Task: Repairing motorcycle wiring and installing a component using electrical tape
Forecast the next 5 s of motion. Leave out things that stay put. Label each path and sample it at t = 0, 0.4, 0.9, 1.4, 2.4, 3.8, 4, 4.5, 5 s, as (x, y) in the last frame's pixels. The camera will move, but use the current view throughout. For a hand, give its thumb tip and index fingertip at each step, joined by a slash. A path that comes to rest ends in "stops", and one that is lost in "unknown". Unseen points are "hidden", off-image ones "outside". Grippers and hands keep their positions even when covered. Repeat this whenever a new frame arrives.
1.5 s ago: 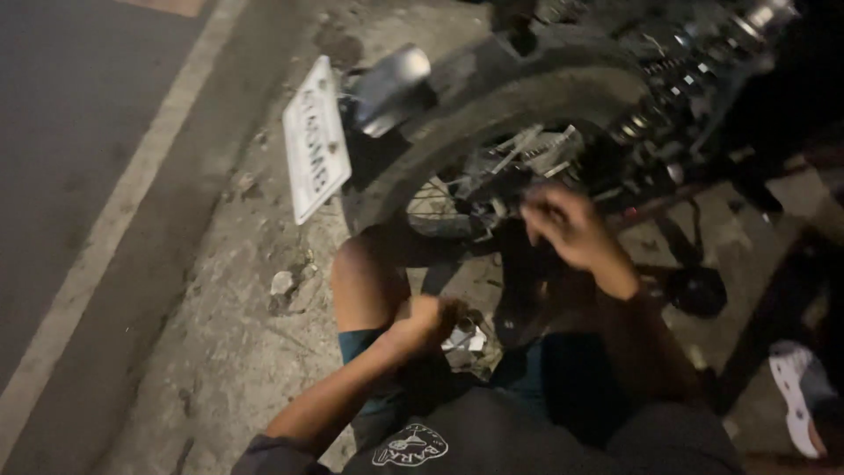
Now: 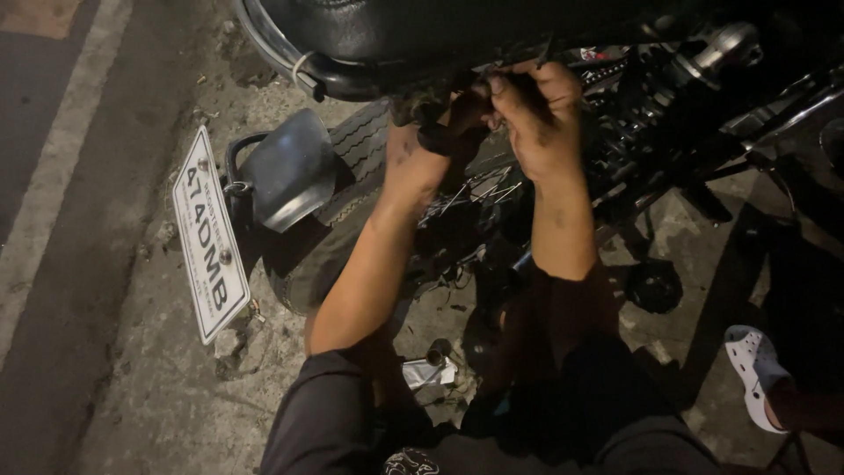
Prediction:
black electrical tape roll: (501, 90) (506, 87) (513, 77) (512, 81) (491, 88) (490, 81) (500, 93) (505, 94) (519, 85)
left hand: (453, 87)/(464, 85) (455, 86)/(466, 91) (471, 100)/(474, 121) (473, 107)/(462, 136) (469, 108)/(468, 125) (478, 112)/(478, 124) (478, 107)/(477, 112) (470, 106)/(483, 115) (472, 108)/(470, 135)
right hand: (495, 83)/(500, 75) (499, 83)/(504, 81) (502, 75)/(519, 85) (508, 84)/(503, 76) (485, 84)/(486, 72) (494, 91)/(498, 78) (508, 93)/(511, 78) (502, 103)/(498, 83) (506, 87)/(513, 84)

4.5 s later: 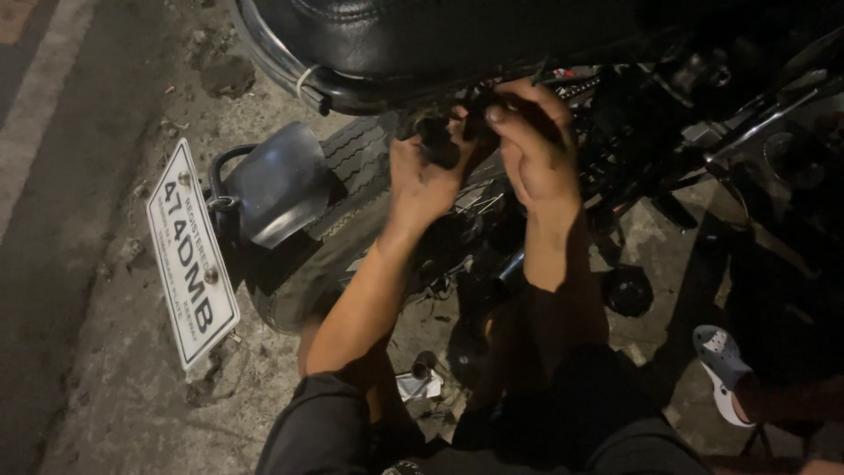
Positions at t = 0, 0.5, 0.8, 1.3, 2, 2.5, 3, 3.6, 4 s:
left hand: (464, 117)/(476, 126) (465, 119)/(462, 145) (467, 117)/(452, 159) (470, 128)/(455, 159) (468, 124)/(472, 131) (471, 133)/(474, 132) (469, 125)/(464, 145) (462, 127)/(469, 147) (475, 124)/(485, 127)
right hand: (494, 114)/(489, 95) (496, 99)/(503, 96) (479, 99)/(484, 89) (486, 105)/(494, 109) (499, 109)/(499, 101) (492, 104)/(494, 105) (479, 110)/(481, 107) (505, 104)/(501, 116) (496, 105)/(497, 110)

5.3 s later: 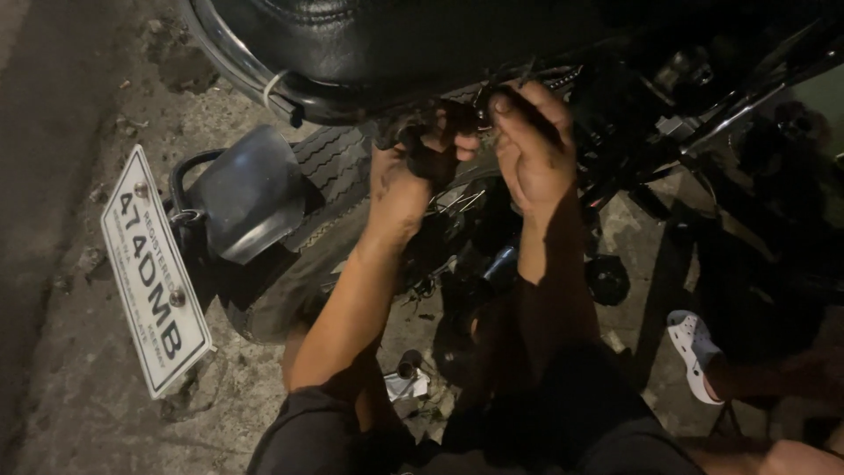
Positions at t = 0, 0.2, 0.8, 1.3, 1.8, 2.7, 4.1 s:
black electrical tape roll: (497, 99) (498, 101) (489, 102) (481, 111) (476, 110) (484, 115) (476, 90)
left hand: (447, 132)/(464, 130) (452, 128)/(469, 127) (443, 117)/(462, 133) (455, 132)/(456, 160) (444, 130)/(459, 138) (459, 135)/(462, 144) (421, 115)/(438, 112)
right hand: (500, 104)/(510, 115) (500, 105)/(498, 107) (485, 106)/(480, 99) (477, 128)/(473, 102) (477, 109)/(475, 105) (490, 117)/(481, 101) (469, 81)/(466, 90)

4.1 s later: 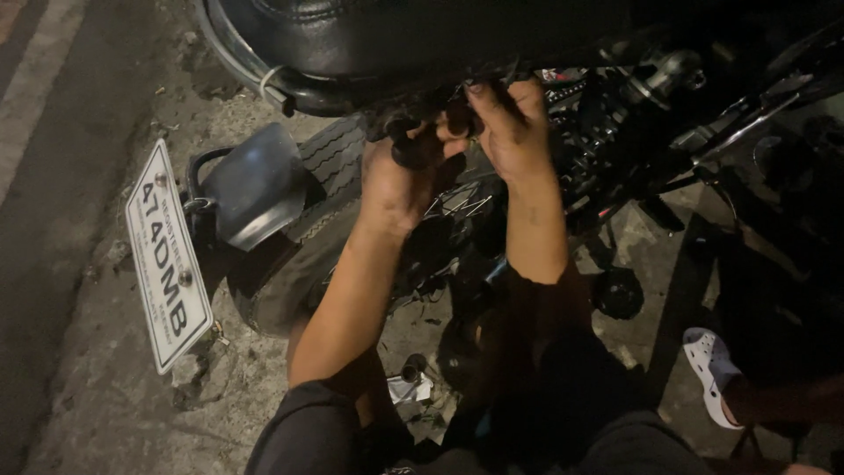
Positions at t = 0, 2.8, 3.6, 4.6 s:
black electrical tape roll: (477, 92) (500, 110) stops
left hand: (425, 116)/(443, 114) (470, 130)/(463, 144) (460, 128)/(469, 133) (475, 133)/(476, 140)
right hand: (470, 84)/(469, 93) (500, 115)/(500, 93) (493, 105)/(494, 98) (508, 113)/(489, 101)

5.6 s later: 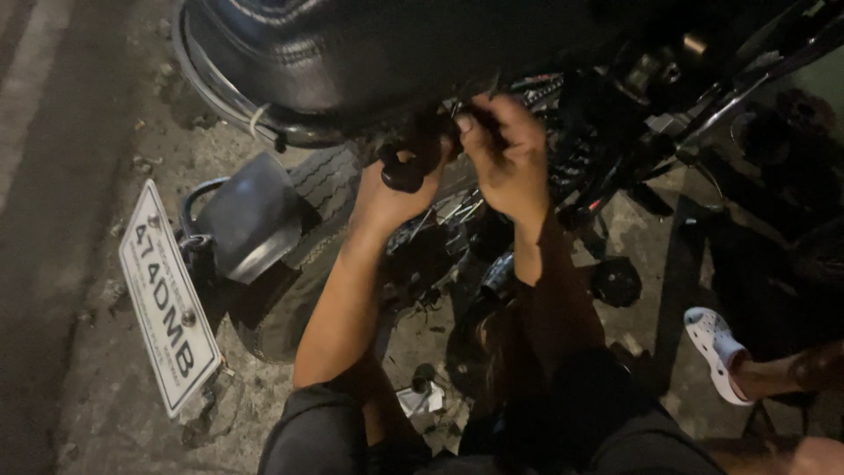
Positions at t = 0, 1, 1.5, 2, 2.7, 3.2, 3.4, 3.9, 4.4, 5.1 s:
black electrical tape roll: (470, 116) (477, 116) (473, 117) (477, 116) (466, 124) (476, 122) (472, 128) (485, 120) (474, 125) (492, 126)
left hand: (442, 150)/(444, 127) (415, 123)/(414, 104) (414, 130)/(413, 112) (420, 124)/(418, 108) (449, 123)/(446, 109) (429, 150)/(426, 137) (434, 156)/(430, 144) (455, 133)/(451, 147) (445, 144)/(444, 161) (446, 148)/(445, 154)
right hand: (463, 120)/(463, 103) (450, 118)/(459, 96) (461, 122)/(460, 104) (456, 128)/(460, 97) (469, 144)/(474, 140) (468, 129)/(460, 119) (455, 132)/(467, 105) (478, 119)/(476, 121) (466, 126)/(465, 129) (486, 123)/(485, 119)

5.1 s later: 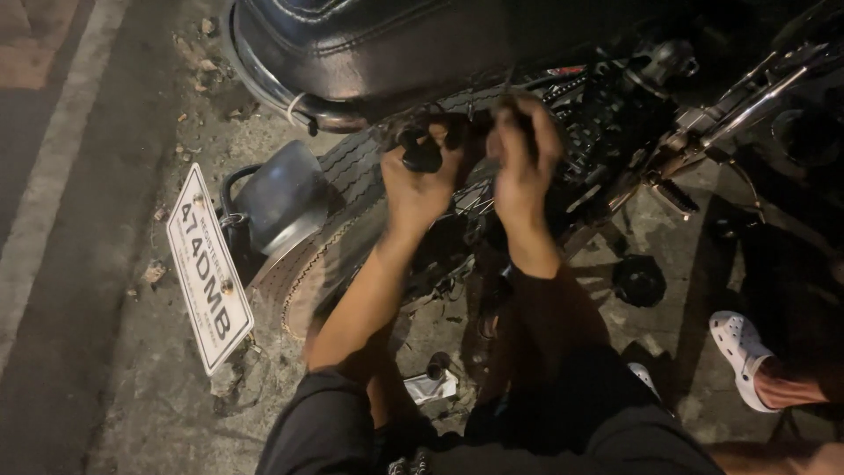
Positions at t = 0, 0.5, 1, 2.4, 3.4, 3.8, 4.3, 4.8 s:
black electrical tape roll: (506, 116) (478, 121) (480, 111) (478, 107) (485, 130) (494, 152) (498, 136) (476, 119)
left hand: (462, 137)/(461, 142) (455, 137)/(451, 143) (448, 130)/(449, 140) (455, 135)/(453, 163) (450, 136)/(461, 147) (444, 127)/(458, 135) (438, 129)/(424, 117) (445, 153)/(431, 148)
right hand: (500, 113)/(499, 110) (469, 117)/(473, 108) (474, 114)/(473, 116) (474, 110)/(484, 100) (480, 156)/(494, 138) (478, 143)/(479, 139) (488, 132)/(491, 131) (463, 111)/(465, 111)

